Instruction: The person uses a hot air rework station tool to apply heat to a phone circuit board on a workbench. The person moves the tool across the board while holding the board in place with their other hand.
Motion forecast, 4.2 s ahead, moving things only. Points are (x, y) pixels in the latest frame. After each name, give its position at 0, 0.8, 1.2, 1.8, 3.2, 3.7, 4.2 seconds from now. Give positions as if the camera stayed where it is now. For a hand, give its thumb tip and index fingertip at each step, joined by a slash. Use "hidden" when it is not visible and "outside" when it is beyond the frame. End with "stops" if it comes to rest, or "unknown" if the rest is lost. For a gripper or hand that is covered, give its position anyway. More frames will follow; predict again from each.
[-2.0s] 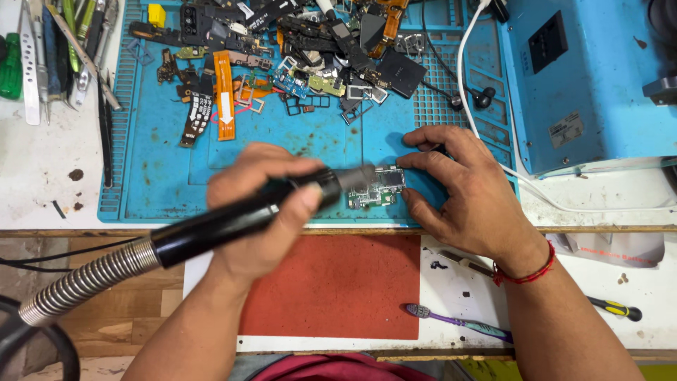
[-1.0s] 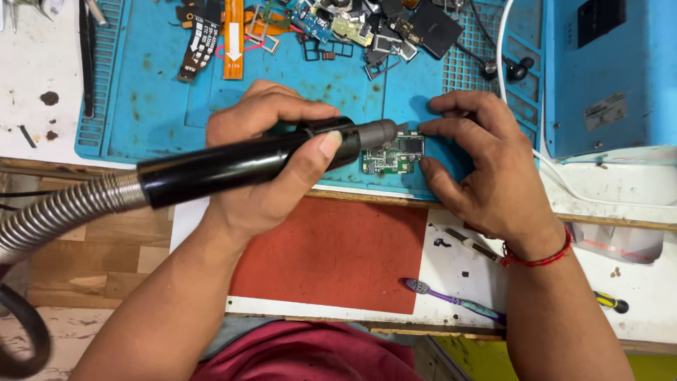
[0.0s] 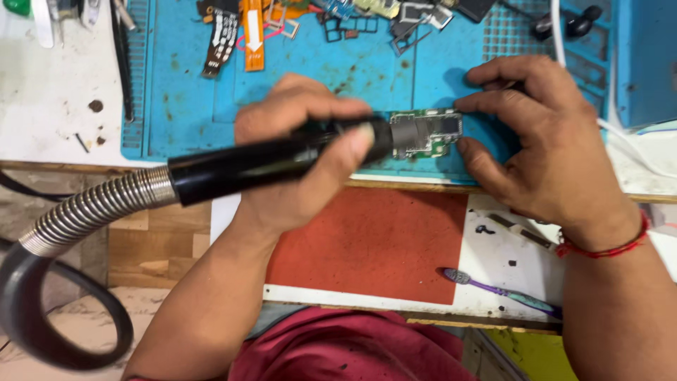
black hot air gun with hose: (259, 163) (263, 178) (270, 187) (275, 181) (264, 178) (257, 172) (265, 182)
left hand: (363, 139)/(354, 121) (370, 158)/(360, 127) (375, 160)/(364, 130) (380, 159)/(367, 133) (376, 161)/(364, 134) (364, 152)/(354, 132) (374, 163)/(366, 135)

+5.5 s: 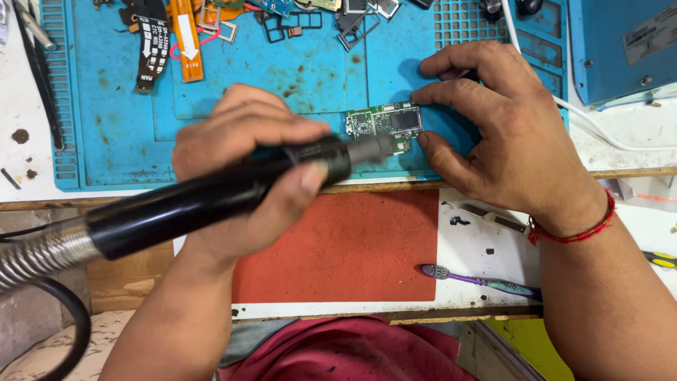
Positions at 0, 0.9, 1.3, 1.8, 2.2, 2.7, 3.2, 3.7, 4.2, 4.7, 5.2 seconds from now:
black hot air gun with hose: (206, 199) (194, 196) (207, 195) (199, 191) (205, 215) (201, 203) (192, 190) (196, 189) (202, 180) (211, 186) (199, 179)
green phone circuit board: (384, 129) (383, 140) (383, 143) (389, 131) (388, 127) (385, 125) (381, 119) (383, 124) (386, 127) (382, 124) (380, 121)
left hand: (324, 167)/(311, 132) (311, 163)/(307, 132) (326, 166)/(313, 127) (311, 158)/(303, 130) (317, 172)/(309, 135) (312, 160)/(301, 131) (306, 150)/(293, 119) (307, 156)/(296, 121) (312, 159)/(303, 121) (314, 164)/(305, 125) (304, 156)/(298, 122)
right hand: (427, 141)/(420, 100) (429, 149)/(418, 111) (427, 152)/(417, 113) (430, 139)/(429, 103) (431, 136)/(433, 103) (439, 137)/(442, 110) (442, 136)/(445, 111) (434, 136)/(438, 109) stops

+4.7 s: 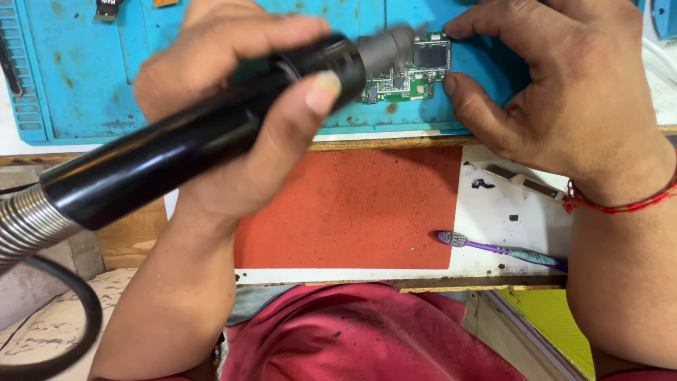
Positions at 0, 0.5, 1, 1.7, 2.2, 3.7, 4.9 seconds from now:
black hot air gun with hose: (190, 140) (173, 130) (182, 131) (197, 147) (172, 129) (161, 121) (150, 131)
green phone circuit board: (405, 68) (403, 63) (422, 49) (423, 58) (439, 60) (445, 55) (438, 62)
left hand: (324, 111)/(312, 60) (311, 100)/(302, 55) (322, 85)/(315, 34) (320, 100)/(313, 50) (290, 81)/(300, 47) (292, 69)/(292, 33) (276, 69)/(275, 36)
right hand: (462, 82)/(474, 42) (465, 81)/(480, 42) (470, 75)/(461, 6) (471, 88)/(460, 25) (471, 98)/(463, 13) (456, 100)/(458, 12) (452, 102)/(451, 20)

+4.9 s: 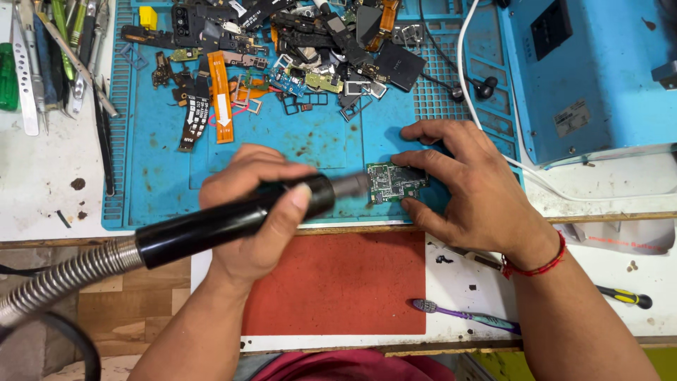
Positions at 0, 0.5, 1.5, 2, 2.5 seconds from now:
black hot air gun with hose: (222, 224) (227, 238) (229, 237) (217, 225) (242, 225)
left hand: (301, 189)/(300, 171) (310, 212)/(309, 183) (308, 209)/(305, 182) (311, 217)/(309, 192) (331, 200)/(322, 175)
right hand: (409, 204)/(401, 159) (409, 208)/(399, 161) (414, 206)/(409, 171) (432, 193)/(424, 166) (426, 190)/(415, 160)

